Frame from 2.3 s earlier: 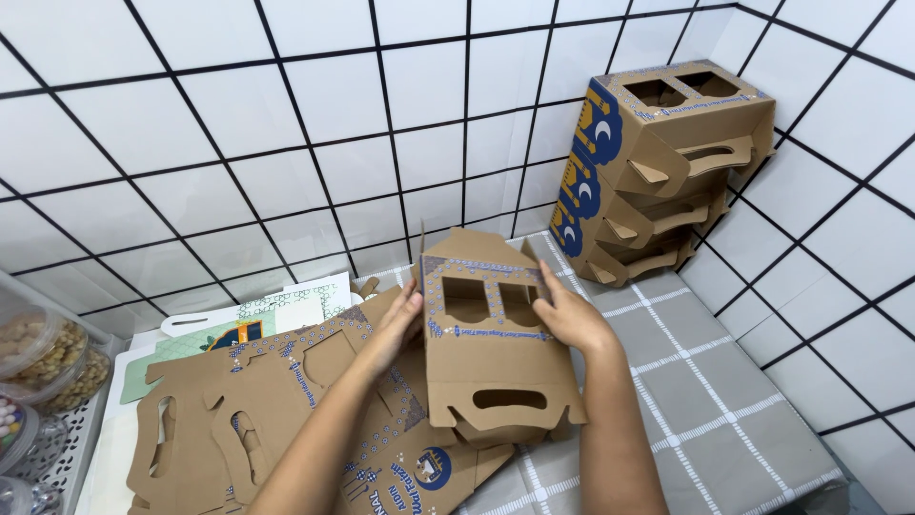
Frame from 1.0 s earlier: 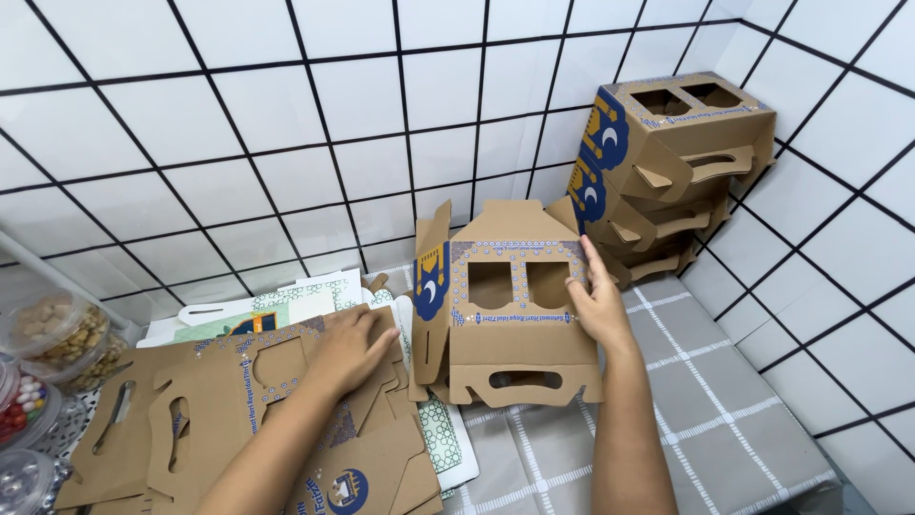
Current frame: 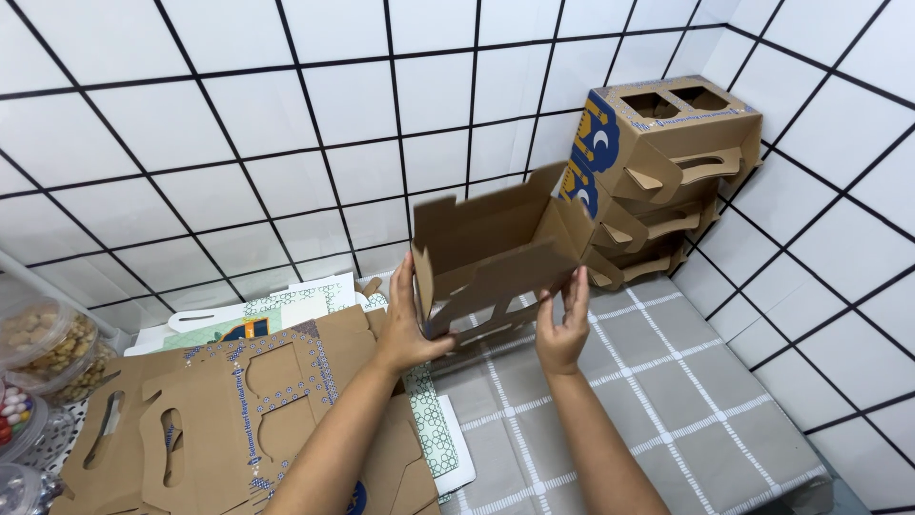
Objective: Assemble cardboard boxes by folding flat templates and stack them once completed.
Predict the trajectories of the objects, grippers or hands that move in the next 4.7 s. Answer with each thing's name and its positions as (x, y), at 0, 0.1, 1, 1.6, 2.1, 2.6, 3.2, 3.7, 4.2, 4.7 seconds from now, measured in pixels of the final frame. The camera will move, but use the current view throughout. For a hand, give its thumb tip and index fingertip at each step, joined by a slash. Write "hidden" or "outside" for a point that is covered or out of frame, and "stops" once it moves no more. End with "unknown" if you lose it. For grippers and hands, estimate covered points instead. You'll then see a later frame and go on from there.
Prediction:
brown cardboard gift box with two windows: (493, 272) (495, 270) (489, 275) (491, 275) (492, 276) (526, 280) (558, 309) (544, 334) (520, 293) (506, 304)
left hand: (455, 338)/(409, 251) (458, 341)/(408, 257) (465, 330)/(393, 257) (452, 306)/(377, 220) (485, 298)/(408, 212) (507, 312)/(469, 242) (472, 301)/(413, 212) (455, 355)/(441, 227) (480, 339)/(434, 233) (469, 325)/(423, 230)
right hand: (547, 298)/(585, 271) (548, 304)/(581, 277) (540, 304)/(574, 275) (543, 290)/(585, 259) (495, 311)/(545, 248) (569, 291)/(571, 245) (716, 314)/(689, 310) (702, 311)/(661, 297) (613, 276)/(617, 237) (587, 274)/(590, 250)

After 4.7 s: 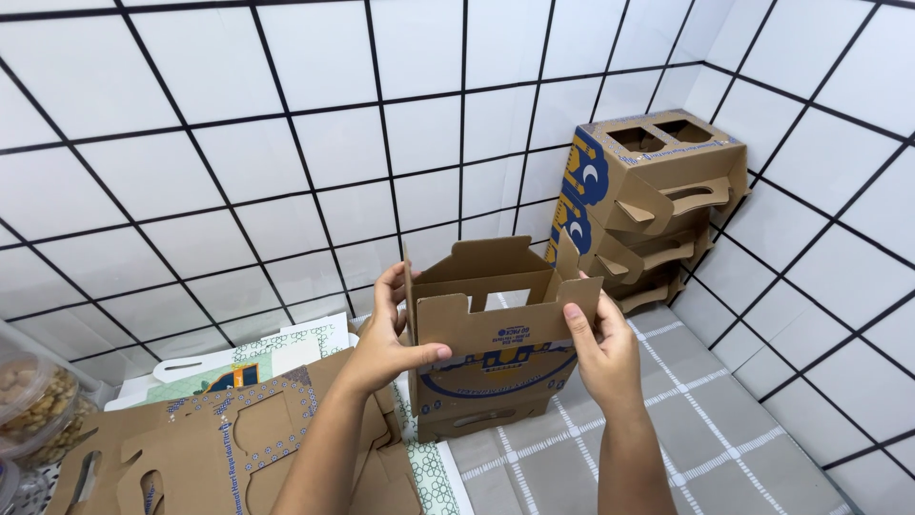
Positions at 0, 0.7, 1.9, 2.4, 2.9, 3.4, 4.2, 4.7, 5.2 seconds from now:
left hand: (457, 363)/(410, 269) (445, 330)/(405, 268) (472, 378)/(409, 253) (489, 389)/(422, 253) (484, 397)/(426, 257) (484, 415)/(474, 308) (475, 403)/(452, 288) (479, 396)/(450, 286) (477, 393)/(451, 289)
right hand: (570, 308)/(573, 284) (561, 311)/(582, 271) (545, 321)/(564, 277) (498, 336)/(514, 297) (494, 348)/(524, 330) (492, 360)/(521, 346) (596, 312)/(616, 269) (580, 312)/(576, 311) (579, 312)/(583, 279)

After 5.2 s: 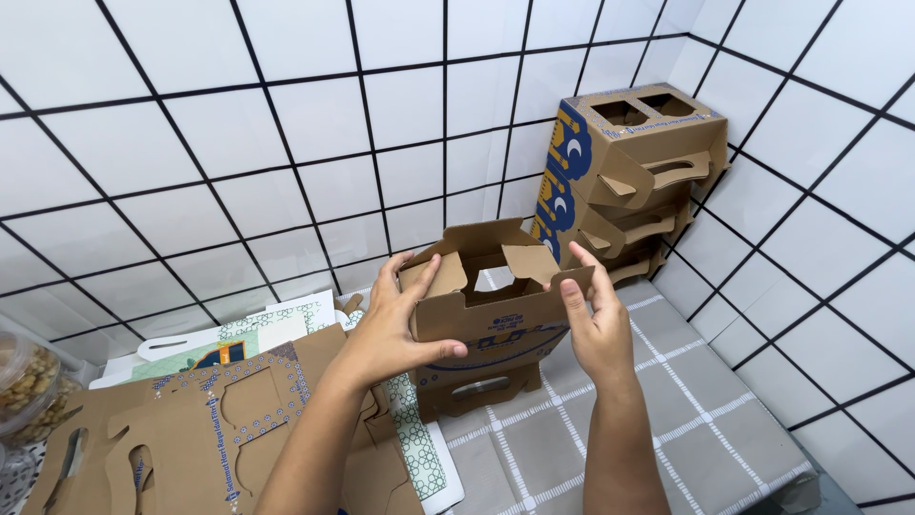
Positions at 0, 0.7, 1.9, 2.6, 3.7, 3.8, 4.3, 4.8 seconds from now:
left hand: (467, 362)/(439, 261) (463, 354)/(454, 275) (448, 301)/(407, 271) (447, 301)/(410, 267) (421, 296)/(425, 246) (432, 311)/(442, 257) (433, 318)/(425, 246) (457, 338)/(471, 279)
right hand: (568, 280)/(572, 248) (598, 278)/(554, 296) (557, 291)/(586, 241) (557, 279)/(563, 259) (549, 291)/(555, 245) (551, 292)/(556, 245) (526, 291)/(535, 255) (519, 309)/(518, 261)

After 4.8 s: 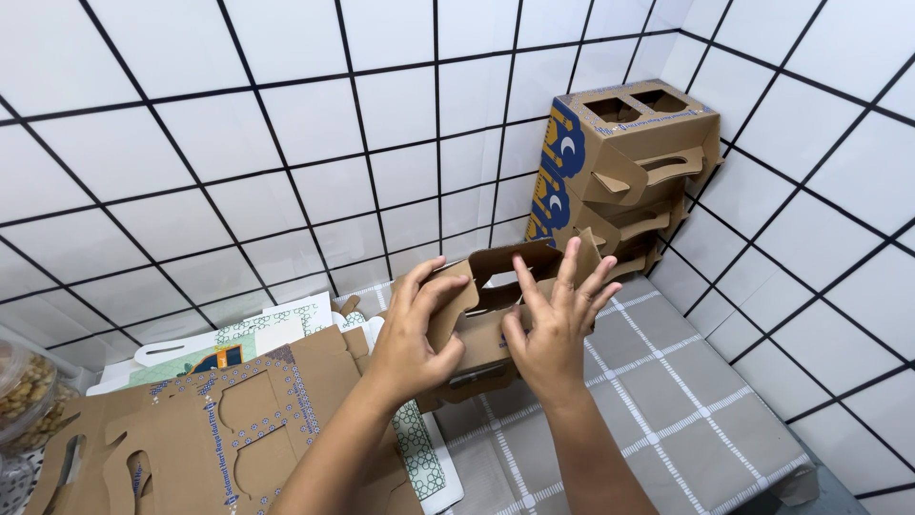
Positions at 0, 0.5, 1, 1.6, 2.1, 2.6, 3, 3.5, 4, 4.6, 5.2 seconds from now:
brown cardboard gift box with two windows: (486, 320) (489, 321) (491, 320) (485, 316) (485, 312) (476, 298) (469, 284) (460, 275) (476, 283) (478, 262) (477, 263)
left hand: (452, 338)/(466, 280) (474, 352)/(472, 298) (469, 348)/(460, 296) (475, 338)/(443, 276) (471, 336)/(439, 271) (445, 303)/(441, 284) (440, 304)/(424, 275) (426, 300)/(441, 290) (462, 322)/(460, 298) (454, 309)/(378, 251) (457, 312)/(360, 237)
right hand: (515, 308)/(513, 260) (519, 311)/(521, 255) (552, 285)/(598, 231) (552, 286)/(540, 256) (554, 285)/(540, 264) (529, 287)/(543, 276) (530, 291)/(572, 239) (578, 285)/(552, 257) (521, 299)/(587, 240) (504, 311)/(584, 247) (500, 300)/(590, 241)

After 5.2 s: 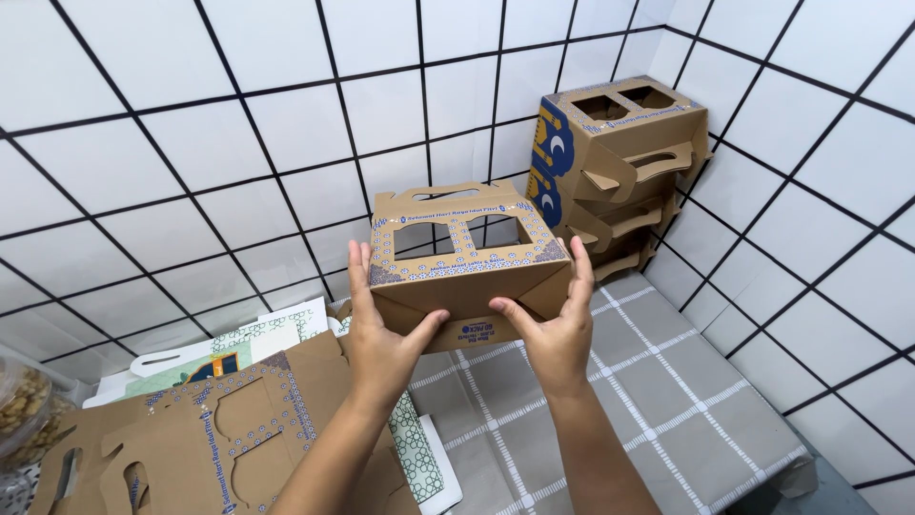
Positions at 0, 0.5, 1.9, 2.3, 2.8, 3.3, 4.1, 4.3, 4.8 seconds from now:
brown cardboard gift box with two windows: (465, 265) (461, 263) (458, 283) (460, 293) (469, 271) (492, 235) (478, 245) (462, 268) (457, 275)
left hand: (446, 315)/(347, 242) (440, 310)/(385, 272) (391, 283)/(382, 266) (462, 385)/(400, 252) (450, 362)/(403, 260) (466, 361)/(423, 286) (414, 345)/(365, 227) (422, 343)/(360, 225) (417, 346)/(365, 235)
right hand: (489, 301)/(577, 240) (486, 304)/(574, 244) (550, 317)/(558, 247) (545, 316)/(556, 259) (545, 311)/(572, 249) (569, 304)/(587, 234) (554, 292)/(569, 250) (538, 293)/(560, 252) (528, 288)/(542, 255)

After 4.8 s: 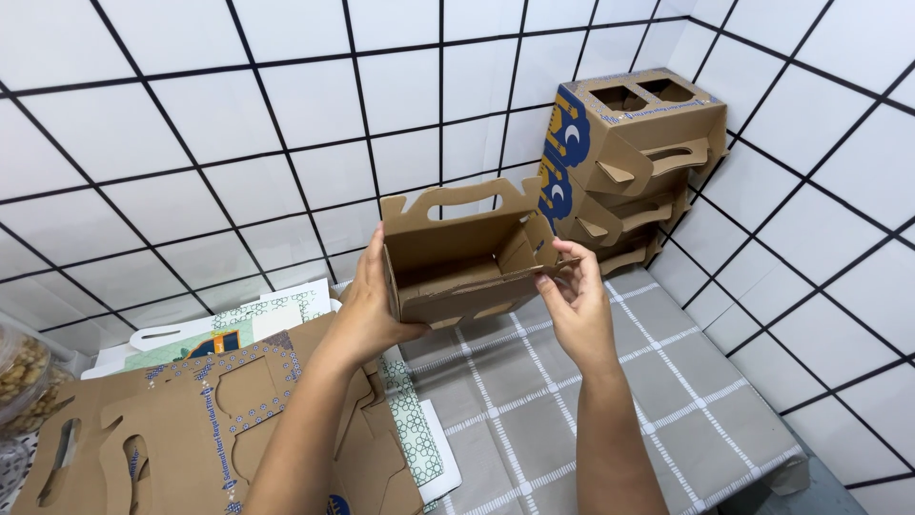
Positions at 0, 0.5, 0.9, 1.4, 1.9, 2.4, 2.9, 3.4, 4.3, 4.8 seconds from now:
brown cardboard gift box with two windows: (469, 262) (459, 289) (441, 250) (440, 234) (439, 243) (438, 251) (438, 250) (446, 253) (446, 267) (446, 269)
left hand: (426, 332)/(378, 217) (422, 319)/(405, 258) (418, 267)/(367, 205) (416, 270)/(374, 240) (406, 283)/(368, 233) (417, 279)/(371, 243) (396, 266)/(355, 249) (422, 281)/(389, 248) (425, 292)/(373, 259) (419, 286)/(373, 259)
right hand: (541, 278)/(557, 245) (519, 293)/(543, 237) (494, 236)/(518, 212) (478, 263)/(504, 248) (485, 276)/(509, 248) (485, 284)/(511, 245) (484, 285)/(511, 245) (489, 286)/(522, 244) (503, 280)/(520, 242) (484, 277)/(512, 244)

